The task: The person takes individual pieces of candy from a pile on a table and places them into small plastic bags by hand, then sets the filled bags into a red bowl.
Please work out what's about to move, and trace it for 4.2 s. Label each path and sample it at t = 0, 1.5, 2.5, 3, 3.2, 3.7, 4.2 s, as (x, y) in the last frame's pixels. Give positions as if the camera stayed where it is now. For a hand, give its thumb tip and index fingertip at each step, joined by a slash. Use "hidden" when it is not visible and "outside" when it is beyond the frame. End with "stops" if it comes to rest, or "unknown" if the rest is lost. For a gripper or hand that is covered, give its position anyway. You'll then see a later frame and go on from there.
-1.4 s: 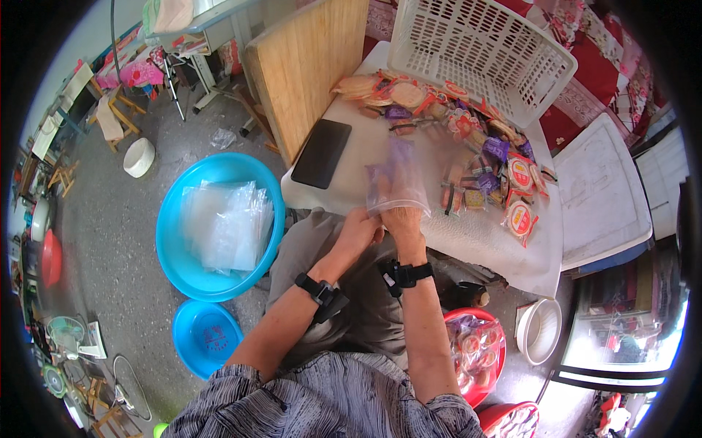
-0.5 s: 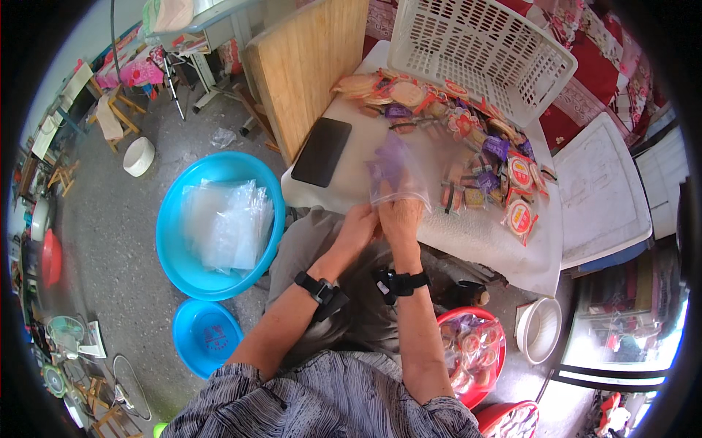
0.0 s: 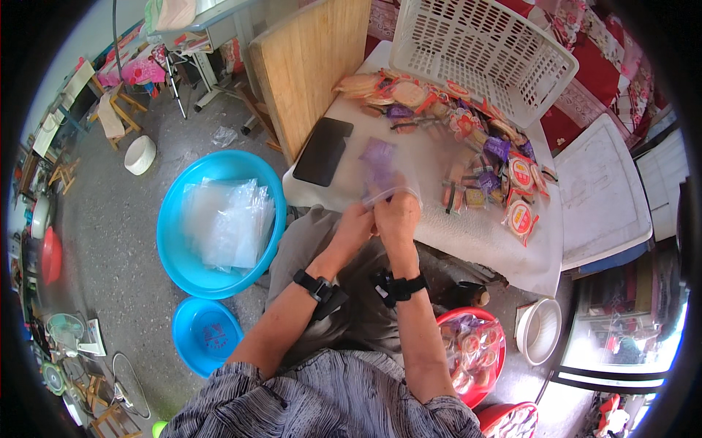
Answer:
clear zip bag for purple candies: (386, 175) (387, 178) (405, 192) (400, 199) (389, 205) (431, 277) (443, 379)
purple wrapped candy: (377, 151) (378, 152) (396, 164) (392, 170) (386, 179) (415, 265) (435, 367)
purple wrapped candy: (382, 176) (395, 175) (411, 188) (405, 199) (398, 207) (440, 271) (449, 376)
left hand: (381, 208)/(385, 218) (375, 203)/(382, 211) (381, 224)/(390, 222) (378, 216)/(378, 219) (368, 226)/(369, 228) (373, 259)/(370, 267) (373, 249)/(370, 258)
right hand: (378, 189)/(389, 178) (369, 190)/(378, 165) (380, 216)/(388, 208) (429, 244)/(415, 238) (414, 232)/(403, 221) (447, 287)/(447, 273) (459, 383)/(460, 378)

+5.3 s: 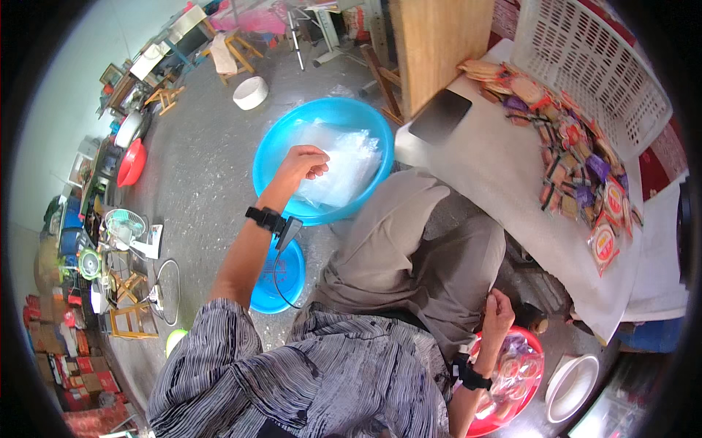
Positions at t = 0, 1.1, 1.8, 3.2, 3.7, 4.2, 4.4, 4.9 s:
clear zip bag for yellow candies: hidden hidden (456, 213) (464, 268) (459, 251) (474, 248) (472, 243) (463, 251)
left hand: (328, 157)/(329, 161) (326, 163)/(320, 166) (469, 224)/(457, 227) (456, 236)/(454, 240) (430, 209)/(427, 215) (471, 285)/(472, 276) (469, 281)/(472, 275) (460, 256)/(461, 255)
right hand: (492, 297)/(493, 292) (493, 299)/(495, 295) (473, 247)/(467, 246) (495, 300)/(487, 277) (478, 281)/(473, 285) (486, 279)/(480, 282) stops

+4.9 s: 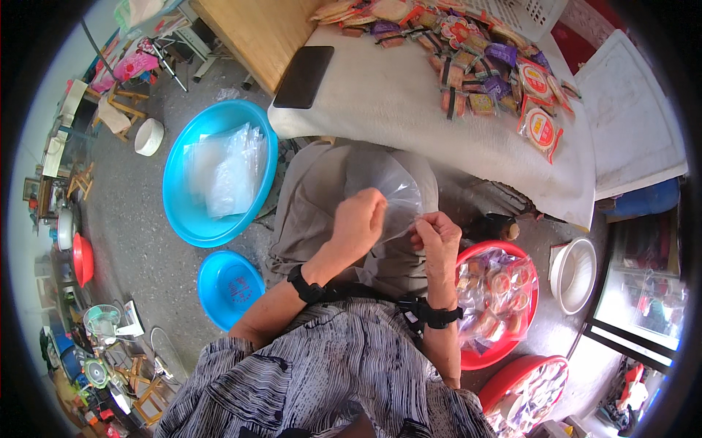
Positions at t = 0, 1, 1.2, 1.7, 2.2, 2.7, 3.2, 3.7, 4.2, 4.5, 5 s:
clear zip bag for yellow candies: (384, 197) (387, 184) (387, 191) (365, 41) (374, 89) (389, 91) (390, 95) (389, 101) (395, 95) stops
yellow wrapped square candy: (453, 103) (453, 103) (453, 103) (453, 103) (453, 103) (460, 110) (465, 112) (424, 147) (404, 103) (402, 99) (403, 91)
left hand: (382, 204)/(382, 203) (378, 219)/(378, 211) (368, 213)/(364, 205) (334, 100)/(321, 76) (366, 113)/(371, 126) (381, 120)/(382, 127) (389, 123)/(393, 134) (387, 124)/(391, 133) (394, 126)/(397, 134) (393, 126)/(398, 131) (393, 131)/(393, 115)
right hand: (420, 220)/(416, 221) (409, 204)/(405, 188) (415, 200)/(409, 184) (424, 82)/(415, 46) (417, 112)/(420, 88) (456, 121)/(475, 106) (460, 120)/(471, 111) (451, 143)/(442, 158) (421, 138)/(418, 129) (396, 140)/(394, 123) (384, 137)/(388, 128)

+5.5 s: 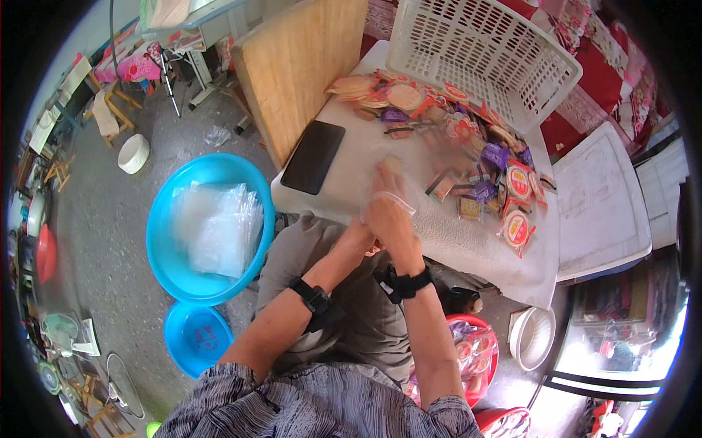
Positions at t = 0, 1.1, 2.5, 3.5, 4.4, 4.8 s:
yellow wrapped square candy: (442, 186) (441, 183) (375, 191) (380, 160) stops
yellow wrapped square candy: (469, 208) (469, 208) (469, 208) (469, 208) (448, 221) (450, 228)
left hand: (388, 218)/(389, 219) (382, 221)/(380, 232) (385, 224)/(389, 229) (385, 227)/(383, 235) stops
right hand: (371, 200)/(373, 178) (445, 178)/(453, 168) (384, 227)/(382, 207) (436, 239)/(438, 225) (454, 233)/(466, 209) (445, 236)/(457, 233)

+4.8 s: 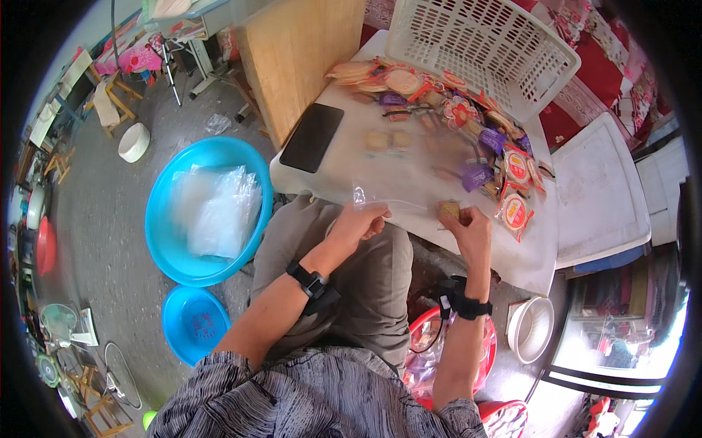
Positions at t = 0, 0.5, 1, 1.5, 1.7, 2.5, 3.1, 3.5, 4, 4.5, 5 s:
yellow wrapped square candy: (449, 210) (401, 211) (394, 184) (398, 170) (400, 169) (407, 163) stops
yellow wrapped square candy: hidden hidden hidden hidden hidden hidden (452, 204) (393, 232) (379, 189) (373, 176) (384, 167)
right hand: (444, 219)/(456, 216) (403, 221)/(401, 222) (374, 219)/(379, 202) (363, 207)/(383, 182) (365, 195)/(392, 174) (451, 181)/(453, 164) (467, 209)/(464, 205) (412, 236)/(406, 229) (391, 222)/(393, 205) (360, 225)/(374, 200) (368, 204)/(390, 187)

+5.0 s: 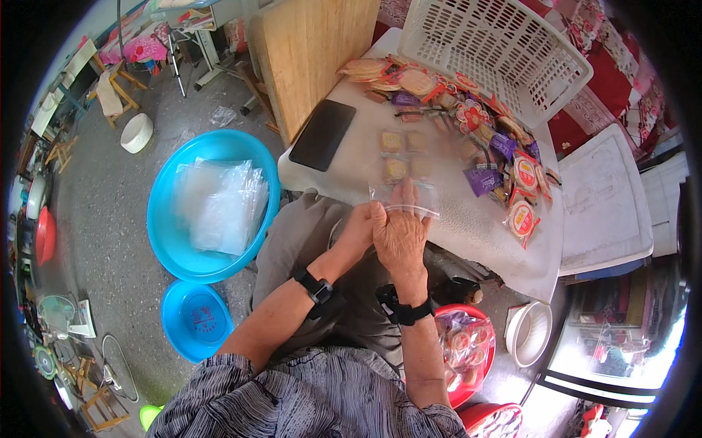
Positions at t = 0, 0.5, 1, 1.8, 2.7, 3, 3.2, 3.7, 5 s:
clear zip bag for yellow candies: (403, 174) (404, 179) (402, 205) (461, 374) (422, 357) (426, 344) (426, 344) hidden hidden
yellow wrapped square candy: (416, 141) (414, 142) (406, 165) hidden hidden hidden hidden hidden hidden
yellow wrapped square candy: (392, 141) (390, 142) (383, 171) hidden hidden hidden hidden hidden hidden
yellow wrapped square candy: (419, 166) (417, 168) (418, 192) hidden hidden hidden hidden hidden hidden
yellow wrapped square candy: (395, 169) (391, 170) (389, 201) hidden hidden hidden hidden hidden hidden
left hand: (390, 211)/(396, 217) (378, 197)/(383, 200) (380, 242)/(375, 249) (386, 249)/(378, 256) (362, 235)/(360, 245) (303, 241)/(306, 251) (254, 240)/(263, 249) (202, 225)/(203, 233) (368, 272)/(365, 269)
right hand: (377, 205)/(399, 189) (418, 241)/(411, 242) (424, 222)/(407, 210) (466, 370)/(459, 357) (401, 359)/(403, 354) (401, 354)/(400, 352) (401, 354)/(401, 353) (407, 347)/(408, 347) (377, 270)/(374, 270)

